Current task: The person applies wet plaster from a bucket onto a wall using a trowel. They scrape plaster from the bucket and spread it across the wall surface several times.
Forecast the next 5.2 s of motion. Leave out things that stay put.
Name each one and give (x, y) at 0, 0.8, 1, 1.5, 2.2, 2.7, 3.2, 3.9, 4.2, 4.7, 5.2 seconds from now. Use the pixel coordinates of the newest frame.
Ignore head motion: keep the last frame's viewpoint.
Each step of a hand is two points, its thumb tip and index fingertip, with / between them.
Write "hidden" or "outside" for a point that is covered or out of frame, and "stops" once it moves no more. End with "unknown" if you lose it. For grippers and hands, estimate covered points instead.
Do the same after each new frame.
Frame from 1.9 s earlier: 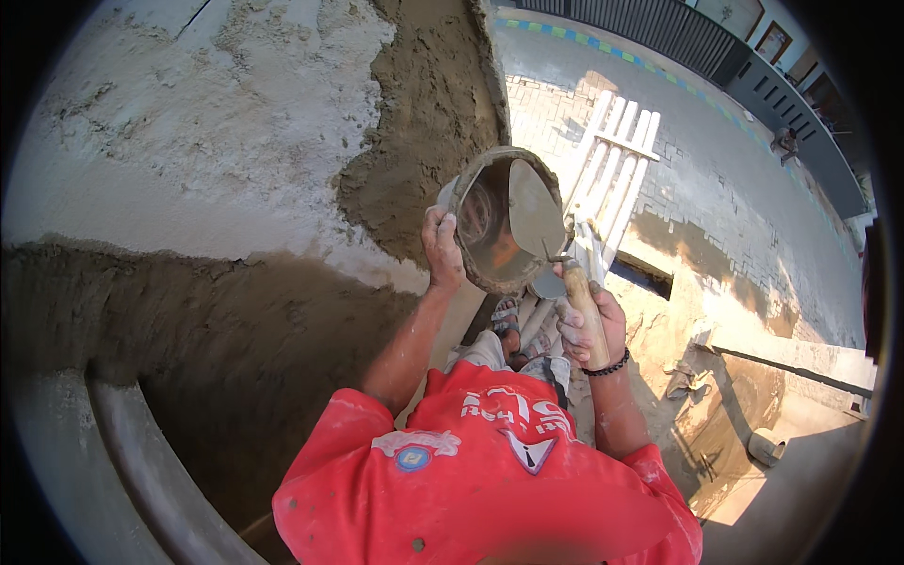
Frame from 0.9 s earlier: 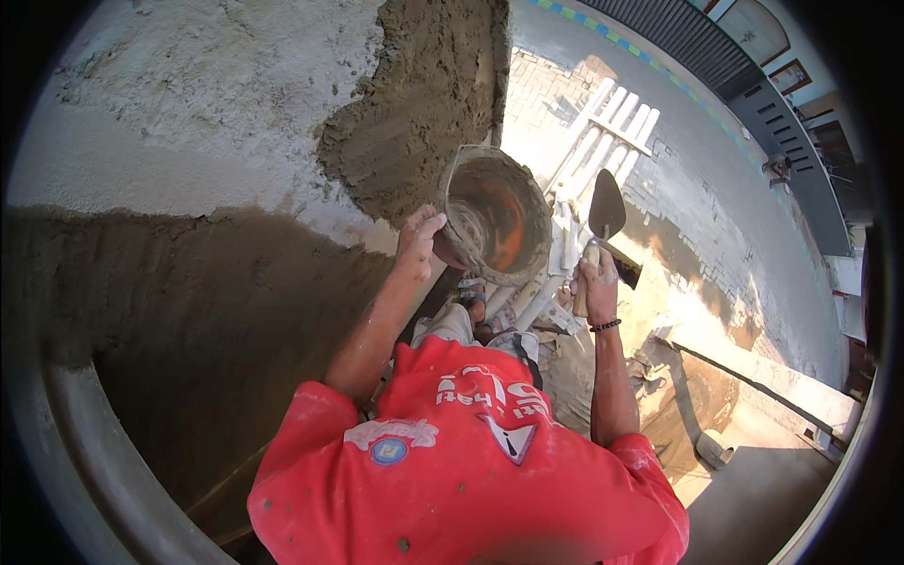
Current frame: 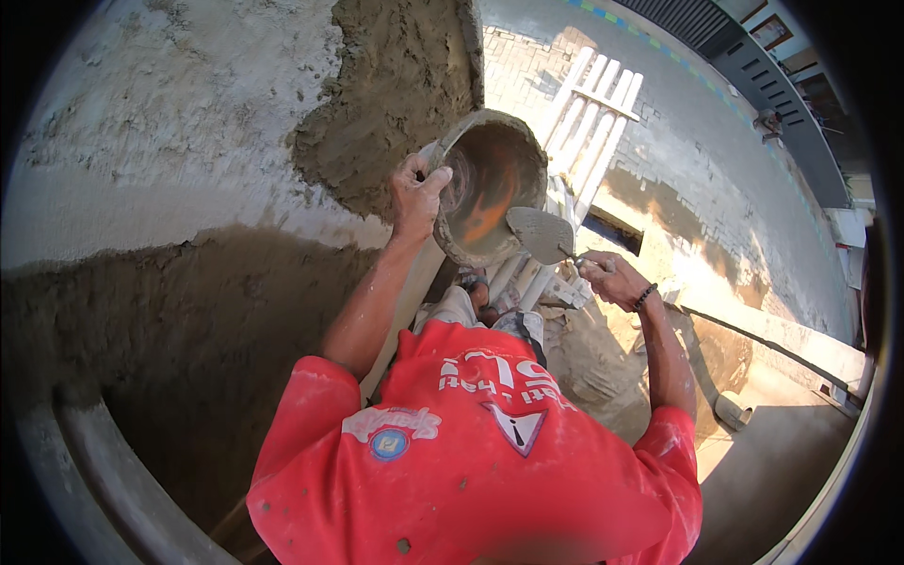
mortar-stained orange bucket with wire handle: (487, 188) (452, 183) (450, 210) (447, 227) (502, 214) (515, 227) (530, 239) (540, 258) (515, 188) (526, 147) (541, 160)
steel trowel with wooden handle: (565, 250) (538, 244) (692, 188) (475, 117) (582, 232) (596, 217) (620, 205) (643, 192) (628, 276) (561, 249) (598, 186)
left hand: (442, 173)/(434, 178) (416, 178)/(408, 193) (410, 210)/(405, 219) (413, 233)/(414, 231) (458, 231)/(459, 233) (486, 242)/(452, 207) (495, 257)/(497, 235) (530, 212)/(523, 202) (477, 171)/(469, 172) (477, 169)/(467, 177) (511, 192)/(502, 195)
right hand: (583, 272)/(582, 274) (568, 267)/(549, 257) (663, 231)/(669, 197) (477, 167)/(487, 140) (561, 234)/(562, 231) (565, 244)/(572, 228) (598, 241)/(597, 221) (619, 230)/(619, 212) (621, 285)/(614, 281) (566, 253)/(552, 252) (591, 198)/(580, 197)

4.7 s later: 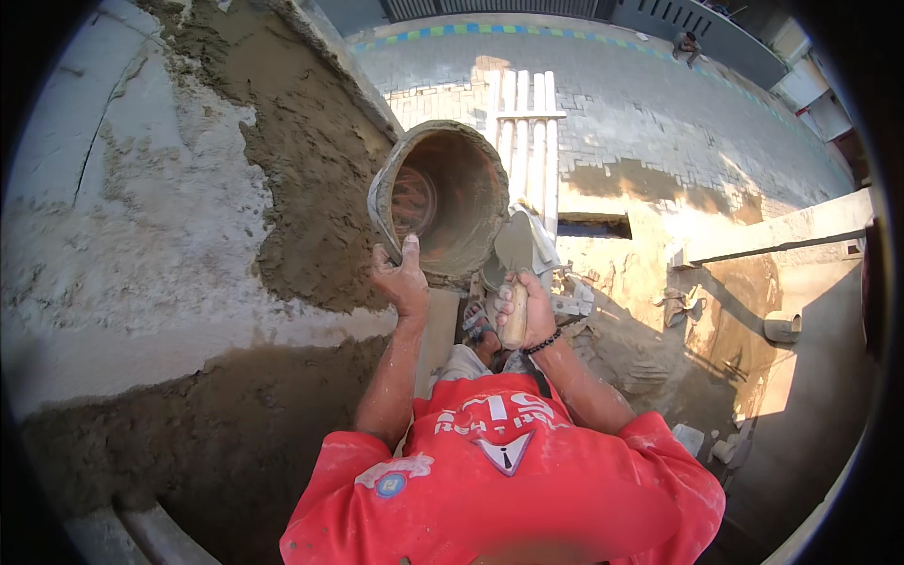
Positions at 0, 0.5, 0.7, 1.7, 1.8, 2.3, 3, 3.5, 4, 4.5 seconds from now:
mortar-stained orange bucket with wire handle: (441, 201) (456, 206) (453, 203) (429, 209) (423, 208) (415, 201) (437, 220) (448, 228) (442, 211) (434, 229)
steel trowel with wooden handle: (516, 273) (521, 202) (516, 199) (549, 266) (549, 260) (541, 240) (550, 232) (515, 294) (494, 293) (528, 283)
left hand: (408, 238)/(403, 249) (442, 246)/(436, 251) (445, 245)/(438, 255) (373, 252)/(366, 239) (363, 254)/(357, 240) (357, 248)/(351, 246) (393, 229)/(386, 231) (415, 217)/(405, 217) (405, 210)/(393, 211) (390, 220)/(384, 225)
right hand: (521, 275)/(509, 279) (519, 216)/(511, 219) (509, 219)/(507, 221) (573, 284)/(553, 286) (573, 277)/(553, 279) (569, 254)/(547, 257) (569, 261)/(562, 262) (541, 301)/(542, 309) (519, 304)/(511, 314) (544, 306)/(542, 305)

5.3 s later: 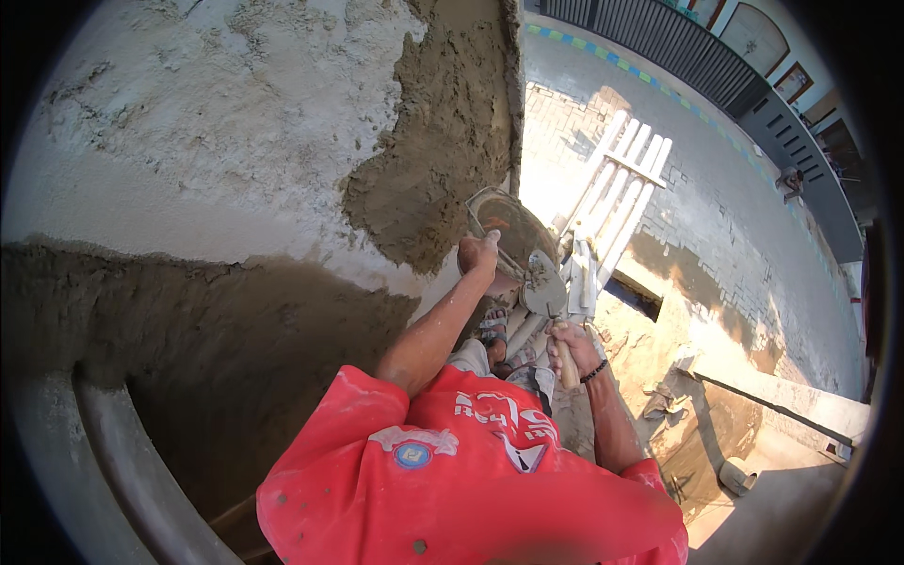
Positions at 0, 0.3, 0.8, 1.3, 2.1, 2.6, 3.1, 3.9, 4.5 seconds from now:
mortar-stained orange bucket with wire handle: (511, 243) (501, 246) (484, 279) (469, 294) (464, 305) (435, 318) (441, 327) (449, 292) (405, 388)
steel trowel with wooden handle: (549, 309) (548, 310) (708, 252) (520, 53) (553, 281) (479, 23) outside (499, 175) (610, 306)
left hand: (496, 230)/(480, 240) (481, 229)/(463, 233) (468, 275)/(452, 278) (446, 301)/(432, 299) (444, 316)/(435, 314) (424, 331)/(418, 333) (425, 338)/(419, 340) (435, 322)/(428, 322) (402, 408)/(403, 414)
right hand: (554, 327)/(548, 331) (564, 324)/(551, 330) (698, 276)/(693, 237) (545, 116)/(563, 100) (556, 292)/(554, 294) (502, 28)/(485, 37) outside (506, 185)/(504, 195) (603, 316)/(608, 313)

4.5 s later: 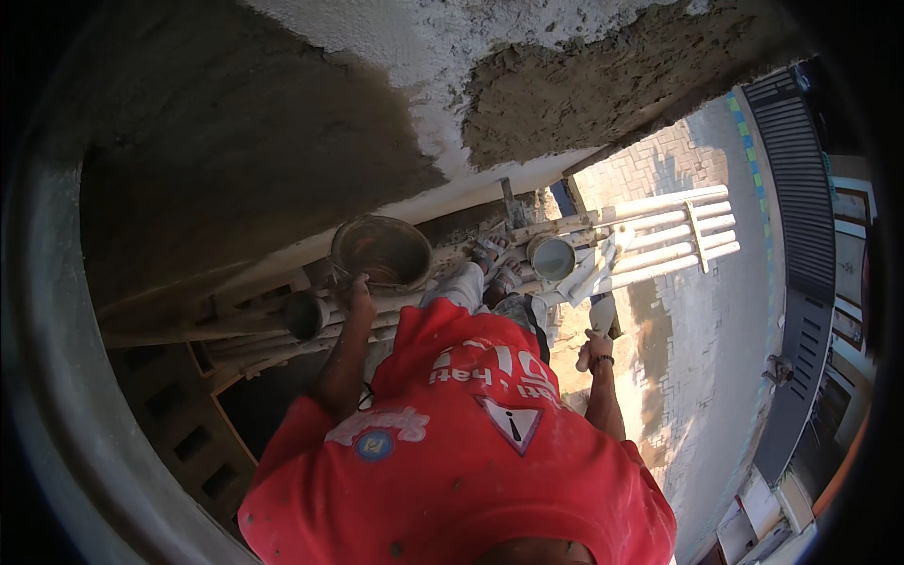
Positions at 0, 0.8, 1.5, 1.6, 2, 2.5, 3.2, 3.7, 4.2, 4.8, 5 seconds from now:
mortar-stained orange bucket with wire handle: (381, 256) (347, 326) (359, 371) (369, 368) (379, 340) (383, 382) (400, 355) stops
steel trowel with wooden handle: (597, 328) (596, 318) (545, 253) (519, 236) (429, 225) (420, 225) (422, 230) (431, 227) stops
left hand: (366, 271)/(362, 276) (345, 347)/(329, 341) (346, 381)/(349, 384) (354, 380)/(358, 382) (377, 358)/(376, 356) (390, 384)/(386, 382) (358, 358)/(359, 359) (377, 323)/(373, 335) (368, 310)/(368, 319) (334, 287)/(332, 295) (333, 285)/(331, 293)
right hand: (586, 329)/(591, 330) (593, 319)/(593, 322) (546, 264)/(551, 259) (527, 250)/(531, 246) (446, 228)/(440, 221) (425, 229)/(418, 225) (436, 232)/(431, 226) (446, 231)/(441, 222) (450, 231)/(438, 227) (441, 227)/(428, 221) (445, 230)/(430, 224)

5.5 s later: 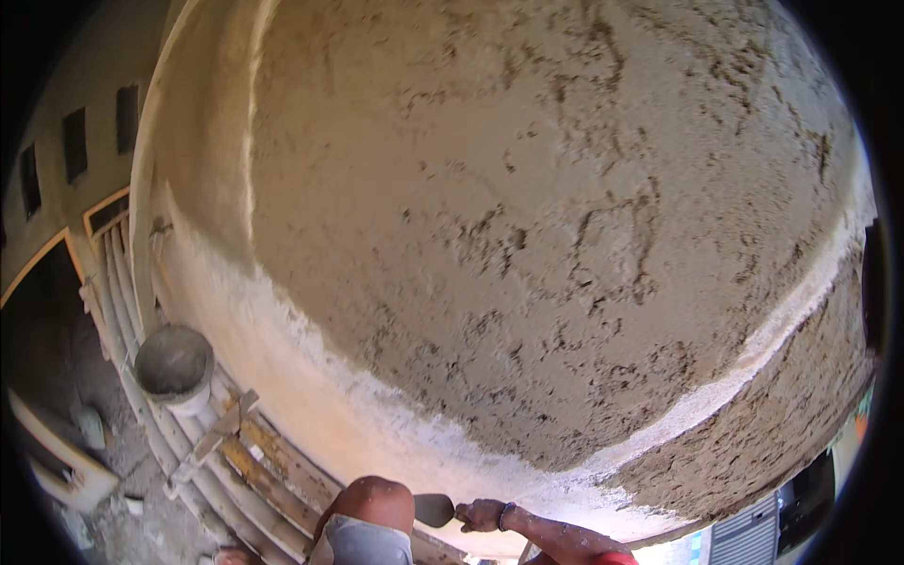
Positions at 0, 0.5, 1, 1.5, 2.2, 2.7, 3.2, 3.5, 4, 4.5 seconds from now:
steel trowel with wooden handle: (446, 511) (451, 514) (459, 513) (475, 518) (367, 470) (309, 428) (302, 440) (303, 438) (294, 438) (303, 439)
left hand: (224, 495)/(215, 504) (228, 482)/(208, 479) (180, 422)/(184, 424) (185, 412)/(181, 412) (223, 508)/(200, 497) (227, 512)/(204, 502) (228, 514)/(202, 505) (227, 509)/(202, 498) (229, 544)/(217, 554) (228, 548)/(218, 553)
right hand: (462, 531)/(462, 517) (468, 532)/(469, 519) (479, 529)/(482, 518) (471, 530)/(474, 519) (385, 499)/(386, 489) (318, 457)/(324, 449) (299, 462)/(308, 462) (298, 460)/(311, 460) (291, 461)/(302, 456) (292, 476)/(298, 461)

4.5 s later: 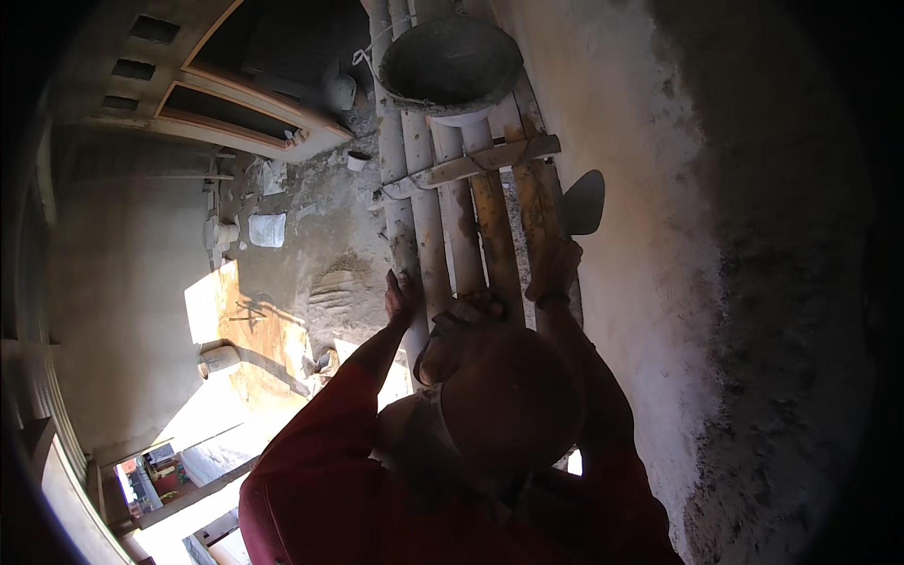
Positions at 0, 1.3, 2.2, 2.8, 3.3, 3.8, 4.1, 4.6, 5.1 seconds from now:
steel trowel with wooden handle: (578, 220) (536, 73) (479, 51) (440, 67) (452, 43) (493, 26) (484, 46) (483, 80) (478, 36)
left hand: (404, 276)/(391, 271) (369, 74)/(401, 65) (367, 59)/(397, 51) (391, 92)/(381, 71) (386, 96)/(380, 80) (419, 115)/(391, 99) (419, 101)/(381, 94) (429, 107)/(394, 102) (383, 98)/(370, 91)
right hand: (535, 248)/(553, 237) (532, 79)/(540, 83) (497, 76)/(504, 62) (471, 78)/(464, 64) (473, 61)/(476, 47) (519, 40)/(517, 29) (497, 41)/(499, 34) (496, 74)/(499, 71) (499, 59)/(505, 49)

